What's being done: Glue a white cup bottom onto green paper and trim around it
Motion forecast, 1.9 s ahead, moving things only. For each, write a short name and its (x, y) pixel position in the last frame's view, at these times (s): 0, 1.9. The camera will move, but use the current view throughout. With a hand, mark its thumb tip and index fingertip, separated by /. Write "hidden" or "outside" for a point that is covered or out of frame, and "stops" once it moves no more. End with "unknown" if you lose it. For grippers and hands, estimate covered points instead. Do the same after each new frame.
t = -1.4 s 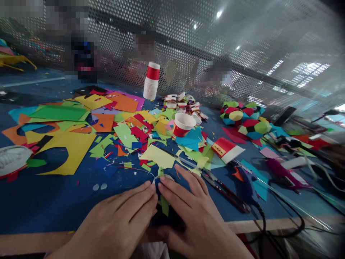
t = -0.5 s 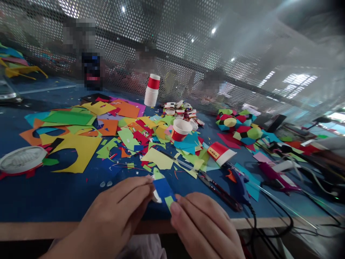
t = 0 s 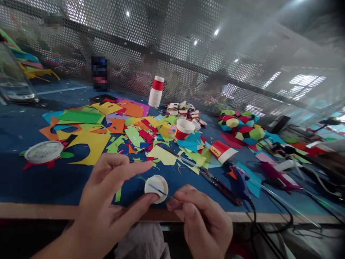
right hand: (186, 201)/(178, 196) (216, 184)/(222, 171)

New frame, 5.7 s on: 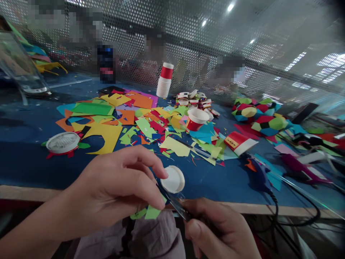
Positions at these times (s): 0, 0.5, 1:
blue and green paper cutout: (155, 209) (155, 212) (155, 219)
left hand: (156, 191)/(164, 211) (154, 199)/(168, 216) (152, 208)/(161, 224)

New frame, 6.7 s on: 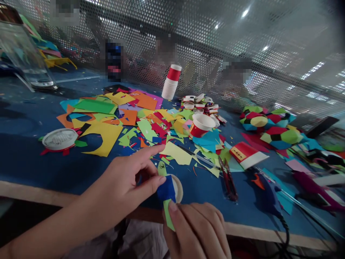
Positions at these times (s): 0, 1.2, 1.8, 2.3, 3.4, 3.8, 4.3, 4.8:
blue and green paper cutout: (166, 190) (166, 183) (167, 190) (165, 185) (165, 184) (164, 183) (164, 182) (168, 189)
left hand: (163, 175)/(167, 150) (155, 212)/(168, 196) (150, 201)/(163, 191) (156, 202)/(164, 196) (158, 204)/(164, 201) (158, 203)/(165, 198) (160, 205)/(164, 200) (160, 208)/(170, 195)
right hand: (170, 208)/(167, 207) (168, 216)/(162, 195) (182, 225)/(177, 195) (165, 222)/(164, 196) (162, 222)/(165, 194) (158, 222)/(164, 192) (156, 224)/(164, 189) (174, 246)/(174, 204)

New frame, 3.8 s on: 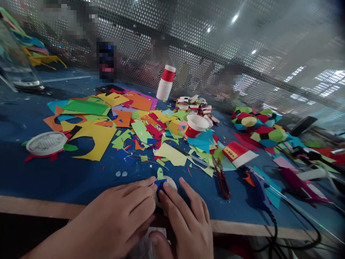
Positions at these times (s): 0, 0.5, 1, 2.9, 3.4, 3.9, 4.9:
blue and green paper cutout: (160, 185) (160, 184) (163, 191) stops
left hand: (153, 207)/(161, 201) (155, 209)/(159, 203) (156, 211)/(165, 197) (111, 224)/(128, 207) (105, 224)/(123, 212) (113, 192)/(135, 164) (135, 116)/(131, 118)
right hand: (154, 225)/(159, 194) (152, 229)/(160, 192) (169, 250)/(169, 207) unknown

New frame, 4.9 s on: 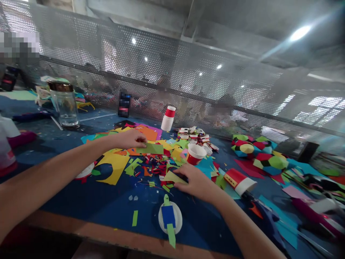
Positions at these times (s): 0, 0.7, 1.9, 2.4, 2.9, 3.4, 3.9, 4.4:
red-handled thread snips: (227, 213) (227, 213) (227, 213) (227, 213) (227, 213) (227, 213) (222, 198) (214, 220)
light green paper strip: (151, 149) (166, 162) (193, 172) (214, 199) (212, 211) stops
dark green paper sheet: (107, 140) (107, 140) (109, 142) (113, 154) (107, 160) stops
left hand: (146, 146)/(142, 148) (156, 155)/(156, 157) (113, 134)/(112, 139) (121, 146)/(123, 143) (124, 154)/(127, 147) stops
right hand: (175, 183)/(173, 176) (181, 161)/(182, 158) (198, 153)/(200, 160) (192, 159)/(198, 173) (172, 186)/(172, 166) (187, 180)/(190, 156) (231, 203)/(227, 210) (223, 209)/(218, 201)

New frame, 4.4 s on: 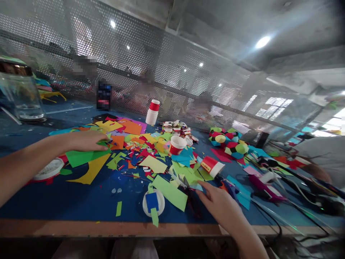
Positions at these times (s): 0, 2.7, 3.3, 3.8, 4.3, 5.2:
white cup bottom: (160, 204) (160, 204) (160, 204) (152, 201) (184, 195) (155, 197)
red-handled thread snips: (192, 199) (192, 207) (192, 207) (192, 207) (192, 207) hidden
lime green paper sheet: (204, 173) (198, 160) (159, 173) (129, 141) (134, 157) (144, 189)
left hand: (107, 148)/(109, 141) (115, 129)/(117, 127) (155, 174)/(156, 163) (124, 139)/(125, 140) unknown
right hand: (199, 189)/(196, 184) (204, 143)/(203, 142) (182, 169)/(185, 157) (158, 214)/(148, 215) (193, 205)/(190, 200) (167, 192)/(170, 184)

